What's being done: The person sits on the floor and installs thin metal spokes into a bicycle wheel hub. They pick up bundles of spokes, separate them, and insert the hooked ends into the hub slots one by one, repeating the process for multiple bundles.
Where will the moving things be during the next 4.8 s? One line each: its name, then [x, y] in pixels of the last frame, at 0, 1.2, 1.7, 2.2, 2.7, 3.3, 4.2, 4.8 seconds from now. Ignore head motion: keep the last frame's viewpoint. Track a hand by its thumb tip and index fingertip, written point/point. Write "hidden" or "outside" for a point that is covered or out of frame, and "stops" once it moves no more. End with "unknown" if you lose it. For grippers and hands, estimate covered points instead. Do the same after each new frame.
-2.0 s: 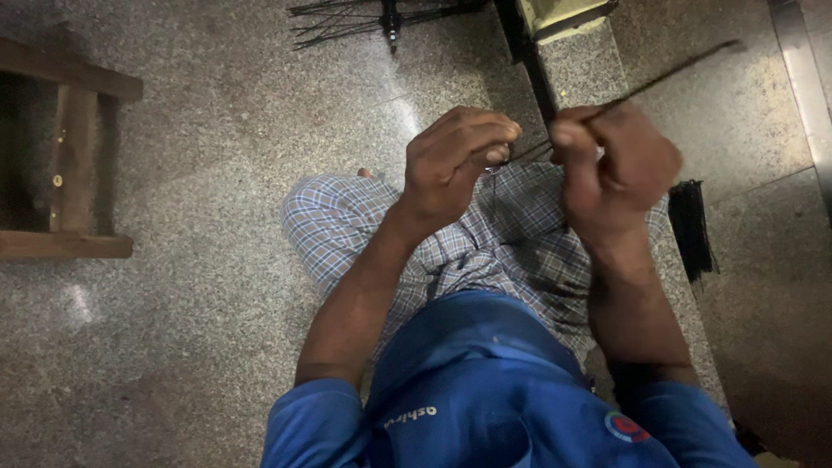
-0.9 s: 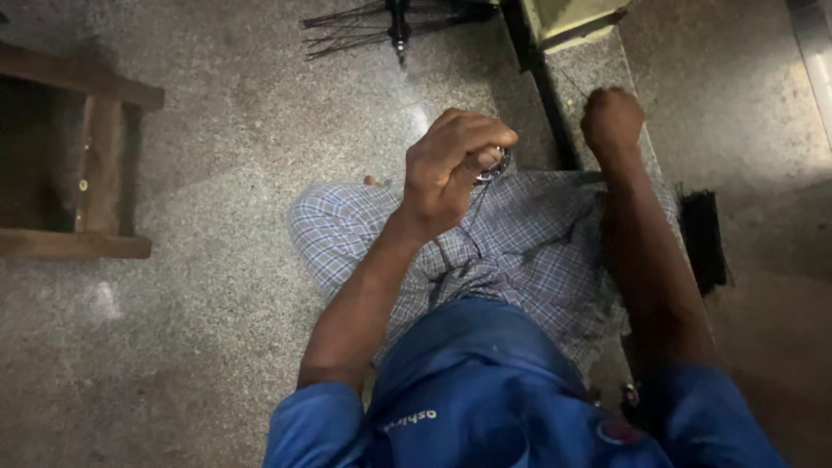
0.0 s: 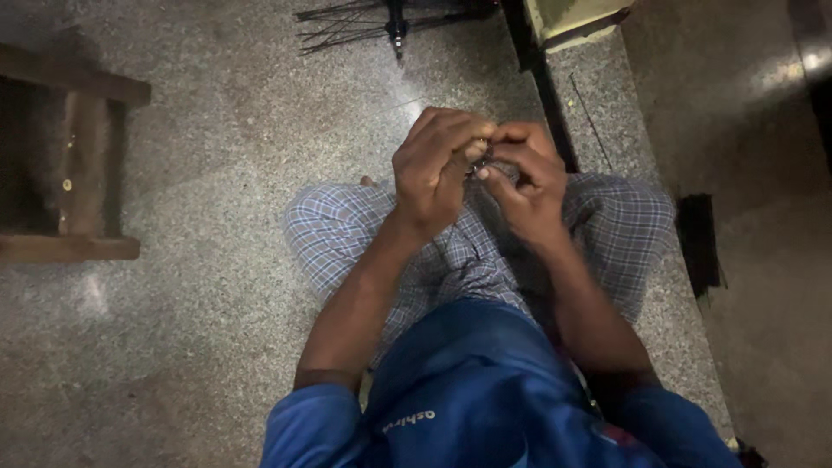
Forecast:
black bicycle hub with spokes: [477, 159] [458, 159] [491, 108] [511, 120] [445, 167] [440, 136] [435, 90] [449, 96]
single black spoke: [591, 124] [591, 124] [591, 124] [591, 124] [591, 124] [591, 124] [595, 118] [657, 109]
left hand: [479, 139]/[485, 127] [452, 143]/[461, 127] [481, 184]/[475, 116] [422, 123]/[425, 112] [430, 49]/[393, 53] [422, 96]/[399, 21] [361, 14]/[379, 32] [375, 24]/[399, 39]
right hand: [480, 171]/[489, 153] [469, 195]/[457, 155] [511, 142]/[498, 84] [535, 142]/[511, 99] [478, 122]/[475, 87] [444, 68]/[431, 73] [595, 116]/[601, 107] [649, 117]/[637, 111]

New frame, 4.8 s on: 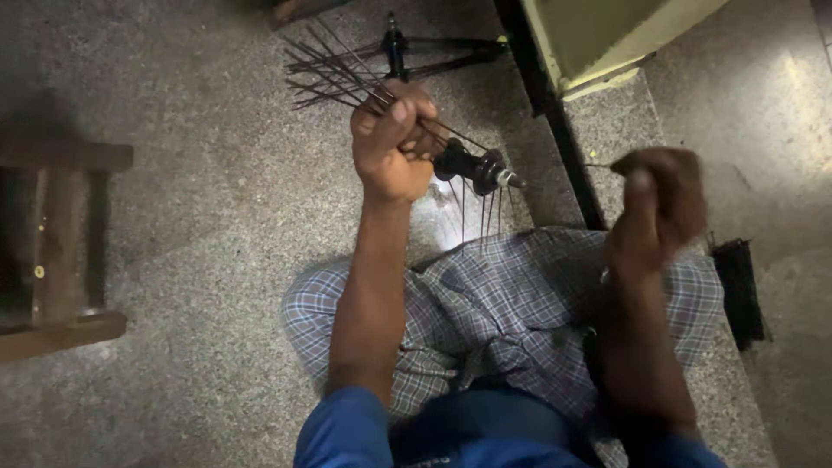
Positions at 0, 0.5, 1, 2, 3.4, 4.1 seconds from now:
single black spoke: [643, 169] [561, 213] [547, 212] [554, 199] [512, 187] hidden
left hand: [398, 103]/[419, 115] [391, 106]/[413, 117] [390, 106]/[412, 117] [392, 108]/[415, 118] [382, 108]/[404, 121] [377, 106]/[397, 119]
right hand: [639, 177]/[628, 172] [525, 190]/[530, 189] [513, 191]/[515, 194] [517, 184]/[519, 184] [491, 182]/[492, 165] [707, 260]/[736, 252]

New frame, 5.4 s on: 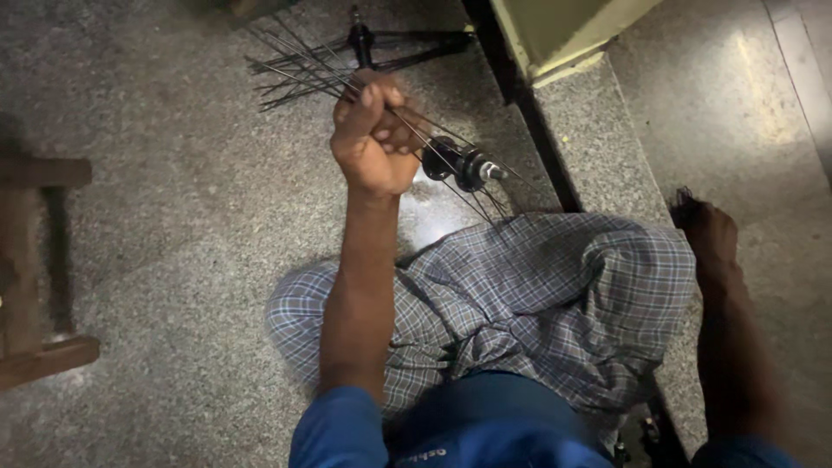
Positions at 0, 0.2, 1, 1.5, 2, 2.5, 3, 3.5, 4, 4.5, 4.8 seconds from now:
black bicycle hub with spokes: [456, 164] [459, 164] [466, 152] [450, 159] [438, 152] [445, 150] [443, 141] [445, 144] [461, 155] [466, 169] [469, 169]
large bundle of black spokes: [699, 234] [700, 234] [603, 153] [522, 184] [512, 185] [514, 172] stops
small bunch of black spokes: hidden hidden hidden hidden hidden [648, 133] [627, 115] [586, 93] [629, 154] [615, 219] [609, 201]
left hand: [368, 90]/[387, 106] [370, 91]/[389, 107] [368, 68]/[389, 93] [370, 90]/[394, 112] [324, 71]/[363, 94] [342, 66]/[377, 88] [346, 69]/[381, 94] [360, 72]/[392, 92] [359, 60]/[393, 87] [393, 83]/[423, 109] [403, 86]/[430, 110]
right hand: [676, 200]/[686, 213] [671, 201]/[690, 213] [520, 142]/[518, 131] [472, 182]/[471, 156] [492, 178]/[496, 175] [632, 114]/[638, 102] [626, 97]/[618, 95] [569, 119]/[559, 124] [593, 126]/[596, 127] [603, 218]/[596, 191] [609, 198]/[595, 172]

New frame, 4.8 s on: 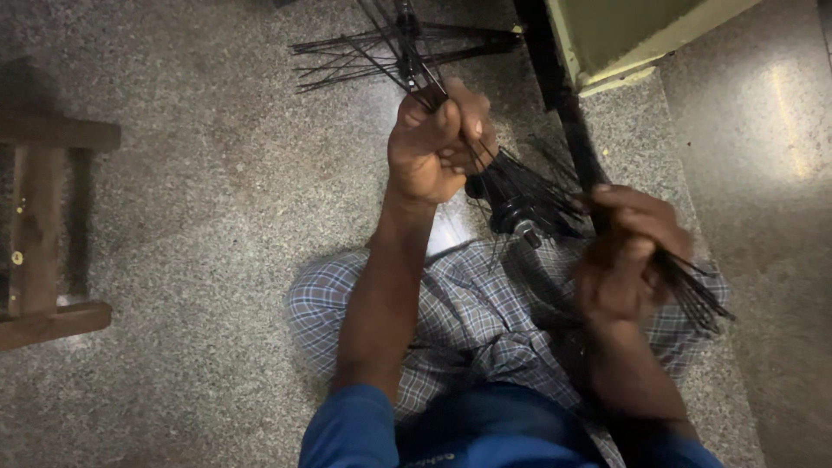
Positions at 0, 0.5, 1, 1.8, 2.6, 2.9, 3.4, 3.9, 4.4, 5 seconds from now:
black bicycle hub with spokes: [501, 200] [499, 204] [494, 204] [488, 174] stops
small bunch of black spokes: [643, 250] [647, 269] [585, 231] [650, 231] [653, 224] [646, 231] [640, 240] [632, 236] [644, 191] [606, 188]
left hand: [442, 109]/[467, 135] [424, 113]/[453, 140] [417, 89]/[447, 122] [403, 46]/[435, 69] [402, 46]/[435, 69] [399, 46]/[432, 68] stops
right hand: [645, 247]/[632, 217] [649, 272]/[639, 244] [564, 215]/[556, 194] [648, 230]/[630, 209] [641, 215]/[621, 207] [629, 221]/[610, 211] [619, 230]/[602, 220] [595, 224]/[594, 218] [613, 187]/[596, 188] [554, 177]/[556, 174]

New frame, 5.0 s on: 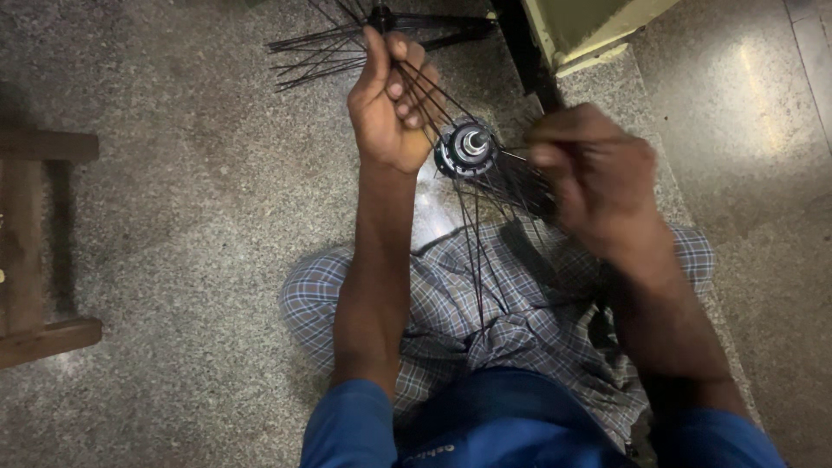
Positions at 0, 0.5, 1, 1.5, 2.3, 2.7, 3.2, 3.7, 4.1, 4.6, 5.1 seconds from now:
black bicycle hub with spokes: [467, 149] [468, 108] [470, 107] [472, 109] [472, 106] [474, 107] [475, 109] [479, 108] [479, 110] [484, 113] [485, 116]
small bunch of black spokes: [580, 153] [761, 224] [595, 207] [589, 196] [584, 192] [575, 188] [573, 174] [546, 204] [612, 197] [593, 169] [557, 157]
left hand: [360, 38]/[395, 58] [328, 61]/[365, 79] [321, 82]/[360, 98] [325, 88]/[362, 104] [335, 93]/[373, 110] [345, 92]/[379, 108] [355, 96]/[384, 109] [335, 84]/[374, 100] [338, 89]/[377, 106] [348, 88]/[384, 105] [351, 87]/[389, 105]
right hand: [528, 148]/[530, 145] outside/[815, 183] [580, 206]/[565, 186] [570, 194]/[556, 178] [562, 185]/[544, 174] [552, 179]/[535, 170] [546, 163]/[534, 156] [507, 201]/[501, 193] [599, 195]/[577, 184] [578, 166]/[558, 164] [528, 152]/[517, 163]

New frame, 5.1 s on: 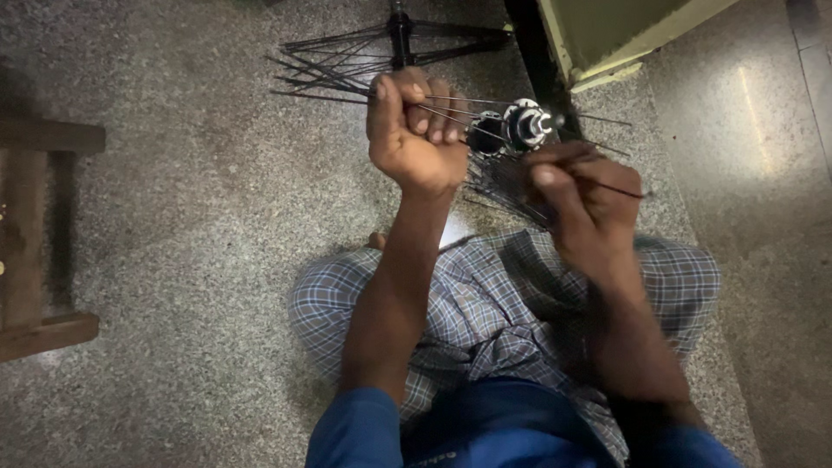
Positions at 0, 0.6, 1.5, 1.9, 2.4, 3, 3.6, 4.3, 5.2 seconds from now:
black bicycle hub with spokes: [508, 130] [506, 134] [512, 140] [511, 138] [508, 152] [507, 152] [508, 152] [430, 113] [443, 128]
small bunch of black spokes: [578, 179] [663, 200] [585, 198] [591, 233] [713, 211] [686, 169] [664, 164] hidden hidden
left hand: [375, 87]/[412, 109] [379, 78]/[412, 103] [393, 86]/[421, 109] [389, 73]/[419, 99] [398, 78]/[426, 104] [401, 80]/[429, 106] [401, 79]/[428, 104] [337, 74]/[363, 82] [302, 65]/[342, 89]
right hand: [550, 171]/[537, 181] [625, 205]/[607, 200] [539, 184]/[532, 190] [534, 230]/[534, 228] [726, 218]/[717, 194] [681, 164]/[656, 148] [655, 158]/[631, 150] [511, 209]/[515, 205] [487, 257]/[483, 241]

